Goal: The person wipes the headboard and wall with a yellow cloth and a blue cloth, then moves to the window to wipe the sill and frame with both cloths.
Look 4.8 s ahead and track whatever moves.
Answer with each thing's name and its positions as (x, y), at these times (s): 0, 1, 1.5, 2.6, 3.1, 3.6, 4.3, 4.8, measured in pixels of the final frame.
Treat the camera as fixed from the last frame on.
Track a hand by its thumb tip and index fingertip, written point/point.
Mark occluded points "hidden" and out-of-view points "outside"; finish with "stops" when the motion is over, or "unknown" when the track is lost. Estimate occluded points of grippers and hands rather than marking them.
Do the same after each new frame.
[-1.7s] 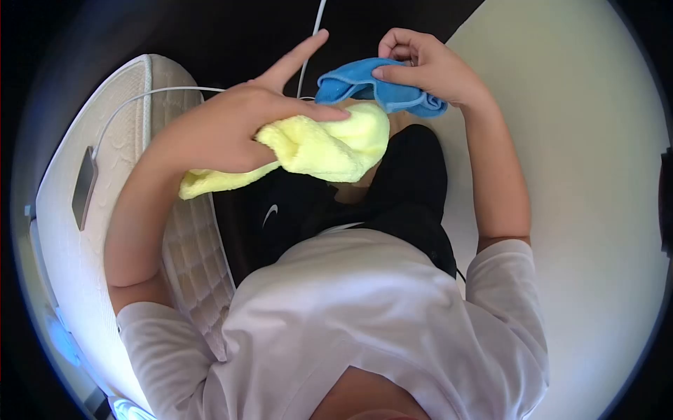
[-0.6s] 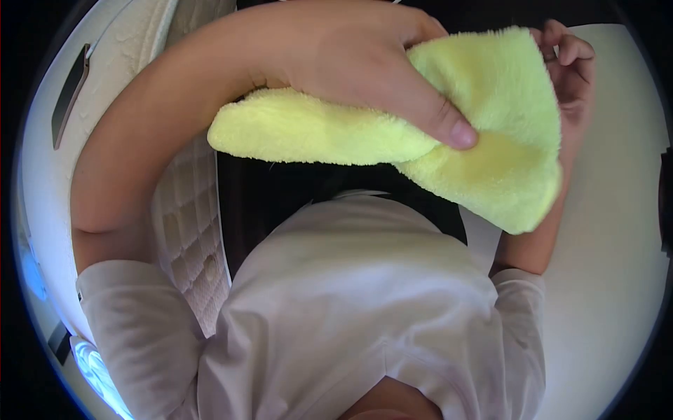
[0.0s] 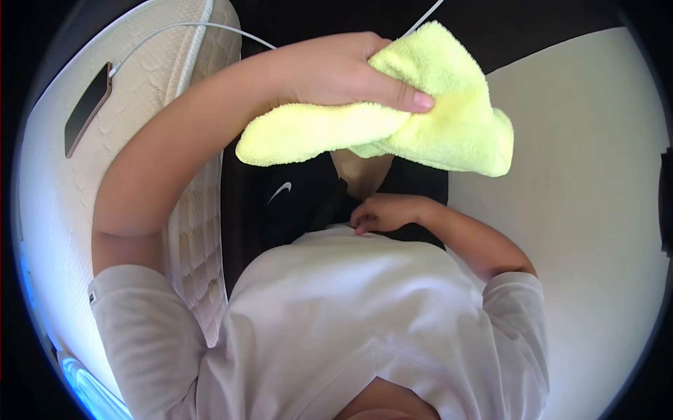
yellow cloth: (410, 113) (430, 102) (519, 158) hidden hidden outside (483, 63) (481, 32)
left hand: (425, 113)/(420, 94) (454, 86)/(442, 78) (546, 138)/(510, 94) unknown
right hand: (357, 233)/(359, 230) (428, 248)/(423, 239) (574, 182)/(618, 104) unknown

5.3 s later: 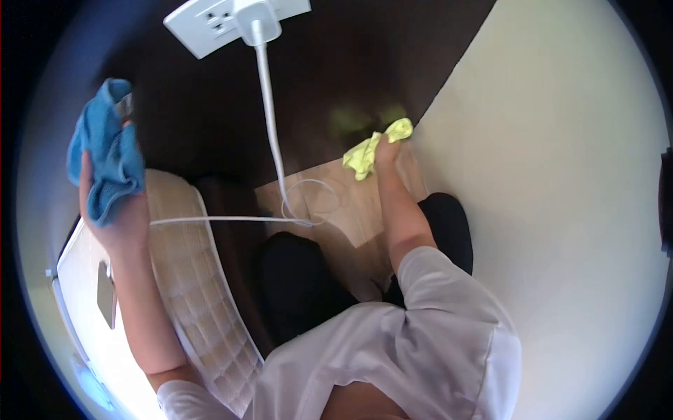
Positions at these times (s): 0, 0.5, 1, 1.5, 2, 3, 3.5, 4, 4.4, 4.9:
yellow cloth: (373, 149) (320, 104) (349, 40) (309, 163) (276, 107) hidden hidden hidden (317, 170) (409, 123)
blue cloth: (108, 150) (118, 145) (114, 164) (142, 140) hidden hidden hidden hidden hidden hidden
left hand: (87, 160)/(110, 127) (104, 147)/(116, 126) (117, 159)/(114, 156) (133, 153)/(128, 116) (131, 99)/(125, 64) unknown
right hand: (385, 130)/(398, 130) (304, 116)/(306, 105) (334, 63)/(362, 38) (307, 182)/(294, 181) (268, 124)/(251, 106) unknown

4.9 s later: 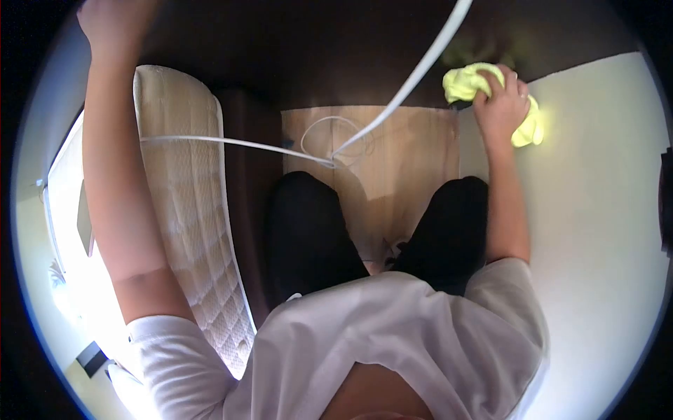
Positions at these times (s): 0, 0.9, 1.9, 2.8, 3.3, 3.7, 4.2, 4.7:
yellow cloth: (489, 97) (560, 63) (513, 224) (483, 206) (475, 245) (478, 228) (497, 231) (480, 268)
blue cloth: hidden hidden hidden (446, 203) (455, 223) (434, 185) (453, 191) (468, 235)
right hand: (480, 95)/(476, 78) (536, 78)/(569, 75) (529, 204)/(522, 193) (488, 219)/(487, 186) (520, 226)/(512, 204) (446, 306)/(445, 306) (493, 295)/(512, 275) (501, 274)/(507, 263)

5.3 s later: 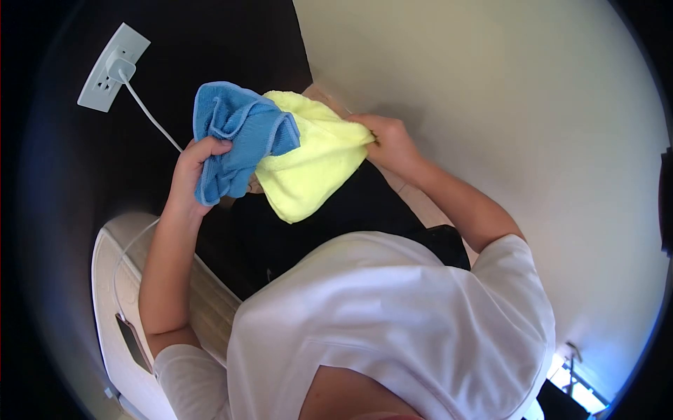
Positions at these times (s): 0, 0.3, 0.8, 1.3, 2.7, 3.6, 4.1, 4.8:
yellow cloth: (312, 152) (373, 164) (487, 243) (455, 162) (115, 208) (141, 186) (200, 124) (325, 106)
blue cloth: (239, 136) (292, 153) (249, 107) (149, 93) hidden (39, 246) (64, 169) (186, 197)
left hand: (227, 142)/(240, 128) (280, 157)/(291, 147) (232, 115)/(243, 94) (123, 88)/(150, 63) (56, 182)/(68, 158) (60, 177)/(67, 161) (66, 155)/(75, 136) (180, 204)/(193, 186)
right hand: (363, 139)/(351, 112) (431, 167)/(425, 153) (512, 199)/(510, 189) (516, 136)/(503, 153) (465, 226)/(467, 217) (367, 190)/(359, 160) (393, 186)/(394, 150) (367, 44)/(336, 45)

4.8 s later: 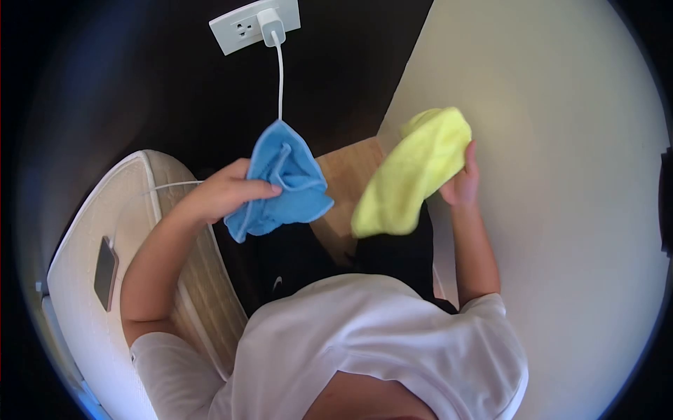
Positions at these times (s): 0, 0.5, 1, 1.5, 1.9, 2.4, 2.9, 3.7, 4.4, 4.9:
yellow cloth: (415, 170) (421, 106) (370, 158) (364, 154) (190, 86) (216, 121) (314, 124) (373, 14) (328, 30) (346, 129)
blue cloth: (282, 184) (307, 191) (324, 208) (171, 100) (61, 145) (77, 128) (66, 113) (93, 83) (97, 80) (112, 82)
left hand: (279, 187)/(288, 177) (299, 204)/(317, 177) (314, 212)/(332, 196) (155, 147)/(170, 114) unknown
right hand: (470, 141)/(443, 127) (425, 104)/(432, 81) (394, 157)/(402, 149) (388, 141)/(373, 122) (208, 105)/(188, 86) (229, 128)/(210, 124) (323, 117)/(314, 103) (383, 27)/(369, 7) (354, 19)/outside (358, 123)/(350, 107)

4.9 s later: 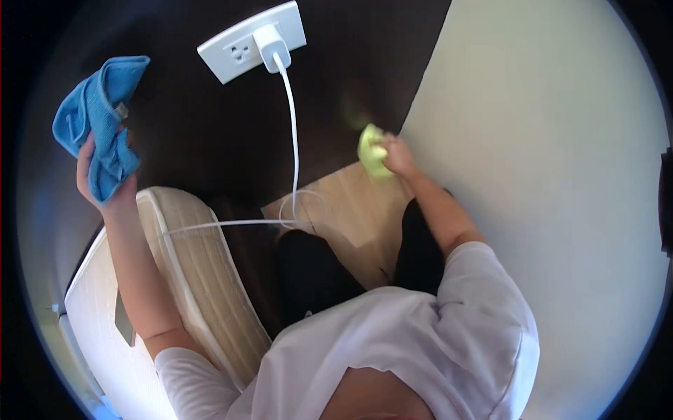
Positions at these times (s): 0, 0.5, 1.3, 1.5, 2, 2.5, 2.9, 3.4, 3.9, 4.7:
yellow cloth: (373, 152) (345, 168) (301, 194) (378, 56) hidden outside hidden hidden hidden hidden
blue cloth: (102, 124) (110, 126) (121, 130) (112, 124) (90, 102) hidden hidden hidden hidden hidden

